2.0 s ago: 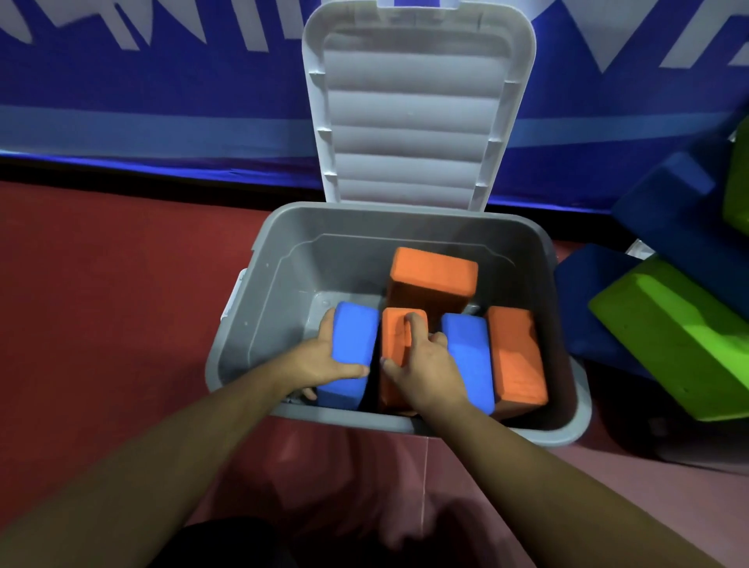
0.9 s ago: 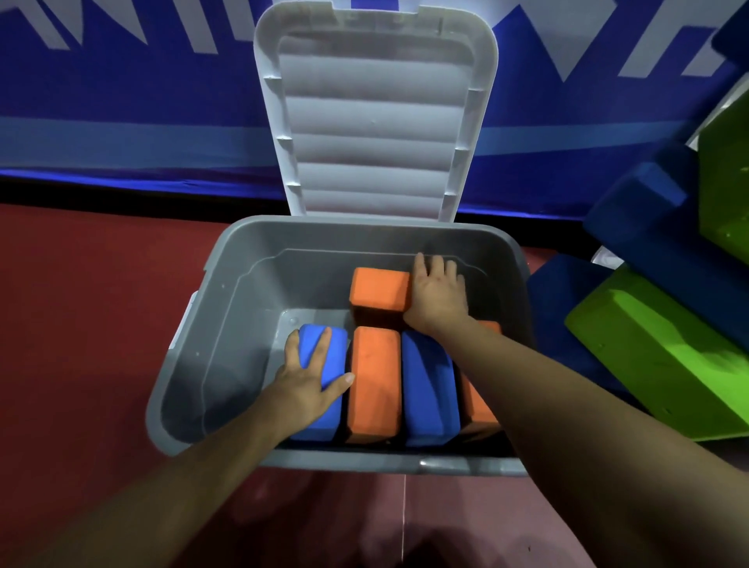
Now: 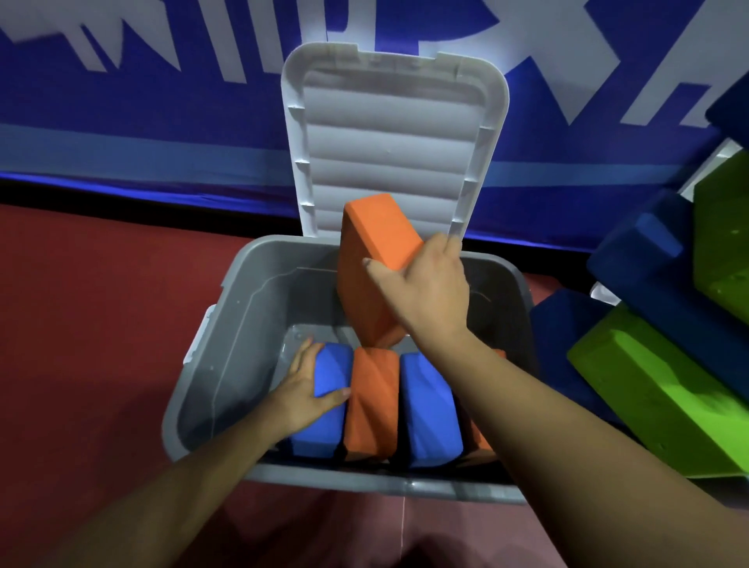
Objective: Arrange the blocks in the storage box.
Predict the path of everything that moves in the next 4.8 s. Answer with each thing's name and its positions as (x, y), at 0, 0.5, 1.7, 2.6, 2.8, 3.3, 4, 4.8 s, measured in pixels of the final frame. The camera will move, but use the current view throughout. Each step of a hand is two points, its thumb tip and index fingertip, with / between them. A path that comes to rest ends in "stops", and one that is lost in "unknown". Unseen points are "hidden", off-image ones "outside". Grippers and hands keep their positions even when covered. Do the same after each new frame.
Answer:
orange foam block: (377, 267) (261, 250) (260, 354) (257, 389) (253, 393) (248, 397) stops
blue foam block: (324, 399) (274, 393) (322, 395) (305, 399) stops
orange foam block: (373, 402) (373, 402) (373, 402) (351, 396) (350, 398) (355, 407) stops
blue foam block: (432, 409) (432, 409) (432, 409) (432, 409) (432, 409) (419, 405) (412, 408) (410, 405)
orange foam block: (481, 436) (481, 436) (481, 436) (481, 436) (481, 436) (481, 436) (488, 396) (464, 415)
left hand: (347, 387)/(321, 342) (235, 249)/(249, 258) (274, 378)/(247, 309) (280, 374)/(276, 336) (275, 382)/(276, 342) (356, 404)/(337, 346) (413, 422)/(418, 363) (472, 200)/(463, 205)
right hand: (370, 259)/(420, 253) (274, 256)/(283, 274) (330, 420)/(325, 389) (332, 392)/(374, 342) (328, 393)/(377, 343) (398, 401)/(442, 368) (447, 412)/(496, 366) (557, 170)/(566, 161)

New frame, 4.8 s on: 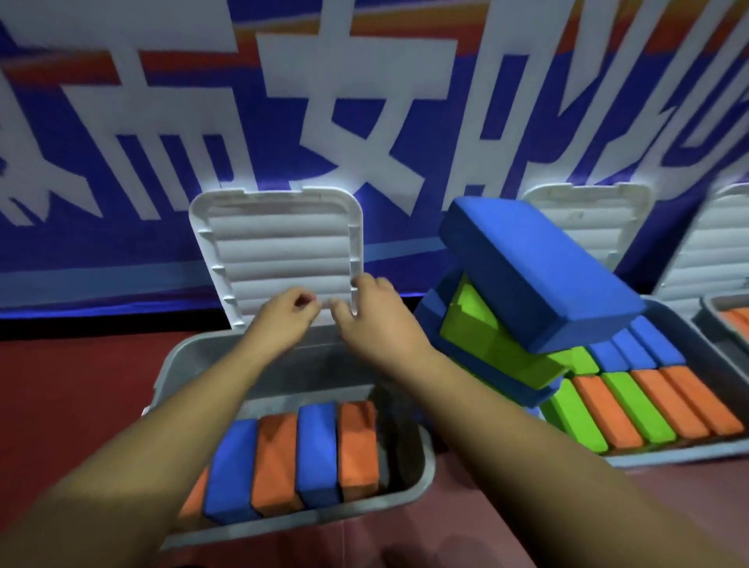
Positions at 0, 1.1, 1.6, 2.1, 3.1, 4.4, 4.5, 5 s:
blue foam block: (538, 272) (462, 230) (405, 192) (179, 233) (187, 342) (199, 359) (199, 359) (222, 370)
green foam block: (497, 340) (516, 312) (506, 242) (320, 244) (260, 338) (251, 378) (249, 383) (258, 388)
left hand: (320, 302)/(318, 303) (427, 218)/(403, 228) (361, 209)/(360, 218) (143, 252)/(116, 252) (199, 304)/(182, 325) (196, 357)/(192, 332) (192, 357)/(201, 332) (224, 356)/(218, 339)
right hand: (335, 297)/(352, 282) (522, 294)/(546, 318) (518, 244)/(539, 267) (324, 211)/(377, 242) (243, 292)/(271, 296) (242, 364)/(258, 374) (243, 368)/(256, 377) (251, 382)/(268, 379)

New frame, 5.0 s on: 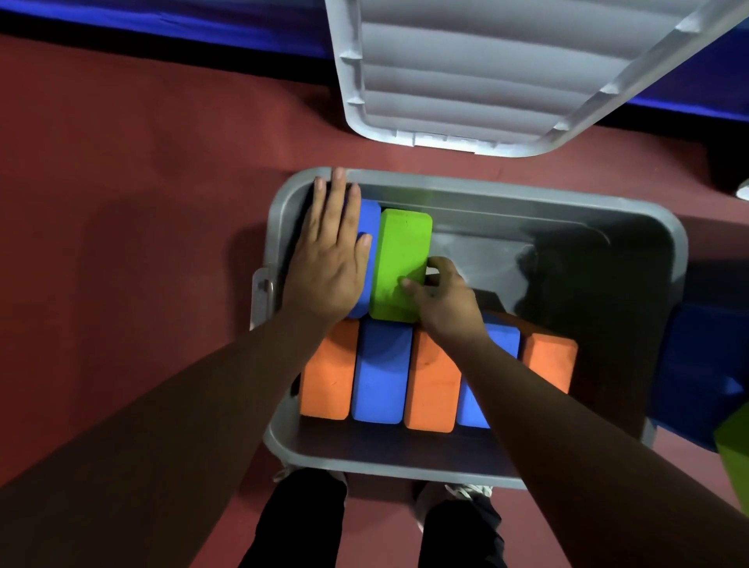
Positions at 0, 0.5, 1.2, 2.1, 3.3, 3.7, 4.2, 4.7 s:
blue foam block: outside outside outside outside (637, 273) (587, 301) (561, 333) (504, 269)
green foam block: (736, 451) (736, 451) (736, 451) (736, 451) outside (729, 414) (738, 422) (610, 323)
left hand: (364, 230)/(350, 187) (366, 246)/(353, 206) (405, 213)/(394, 183) outside outside/(653, 246) (728, 408)/(603, 253) (617, 372)/(560, 264) (521, 237)/(498, 204)
right hand: (403, 277)/(421, 263) (403, 293)/(426, 237) (560, 265)/(575, 214) outside outside outside outside (586, 302)/(680, 232)

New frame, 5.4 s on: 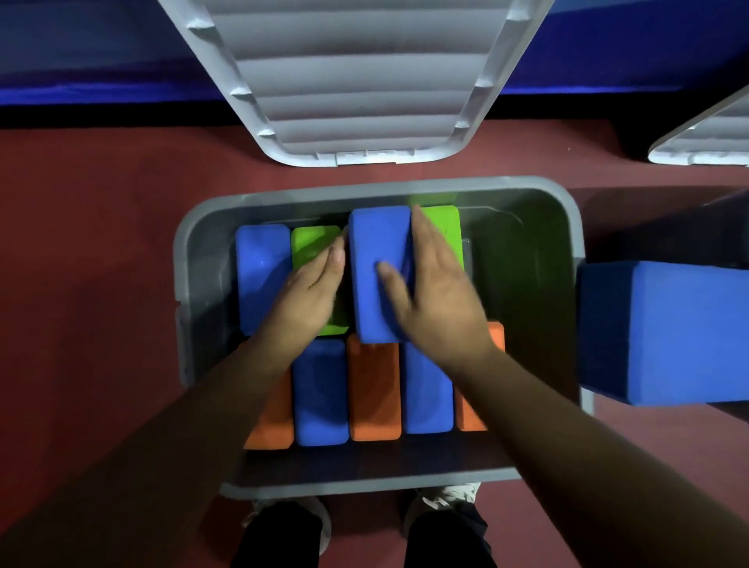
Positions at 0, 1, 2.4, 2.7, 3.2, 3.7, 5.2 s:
blue foam block: (667, 333) (677, 327) (554, 235) (536, 242) (476, 255) (503, 278) (503, 278)
left hand: (353, 259)/(362, 237) (535, 267)/(536, 255) (436, 298)/(426, 251) (441, 296)/(427, 250) (434, 291)/(429, 249) (338, 341)/(287, 288) (382, 402)/(377, 309)
right hand: (391, 259)/(421, 214) (723, 273)/(721, 241) (615, 246)/(685, 165) (536, 266)/(592, 203) (459, 266)/(483, 231) (379, 328)/(398, 267) (434, 357)/(482, 303)

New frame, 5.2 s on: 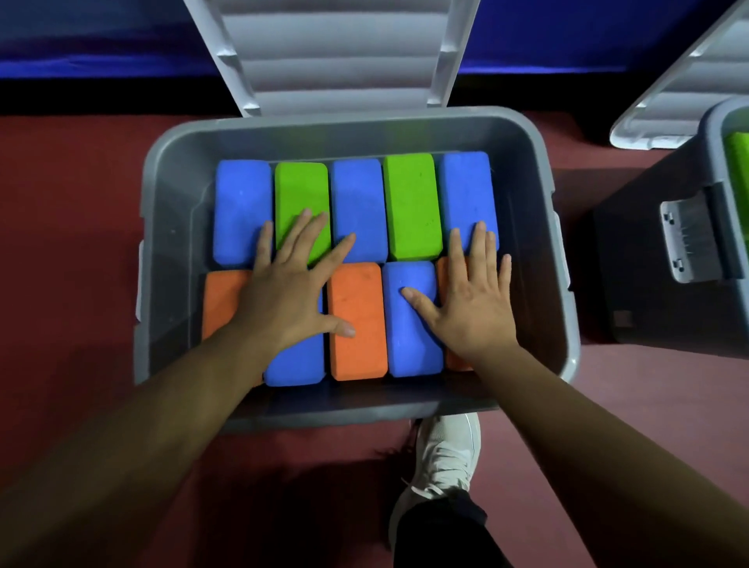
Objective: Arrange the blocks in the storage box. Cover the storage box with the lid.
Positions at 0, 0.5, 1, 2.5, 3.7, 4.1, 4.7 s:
white plastic box lid: (337, 49) (337, 49) (337, 49) (330, 24) (405, 111) (375, 227) (356, 236)
left hand: (354, 336)/(349, 234) (383, 336)/(409, 224) (373, 306)/(339, 227) outside outside (536, 173)/(427, 71) (501, 334)/(446, 255)
right hand: (409, 286)/(457, 231) (449, 286)/(471, 235) (406, 280)/(443, 220) outside outside outside (587, 205)/(604, 196)

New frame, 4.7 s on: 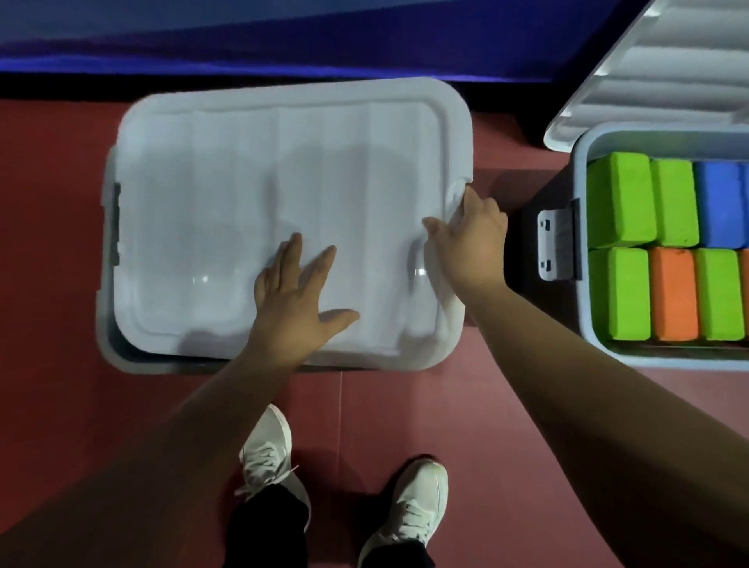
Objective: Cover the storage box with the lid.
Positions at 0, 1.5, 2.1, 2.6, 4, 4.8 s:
white plastic box lid: (293, 225) (281, 239) (270, 244) (269, 245) (295, 245) (295, 245)
left hand: (354, 312)/(328, 249) (369, 321)/(348, 261) (362, 340)/(341, 265) (361, 340)/(342, 265) (153, 241)/(117, 237) (78, 243)/(61, 224)
right hand: (432, 217)/(452, 210) (440, 267)/(442, 278) (415, 272)/(436, 269) (417, 275)/(442, 265) (181, 263)/(221, 213) (167, 240)/(214, 205)

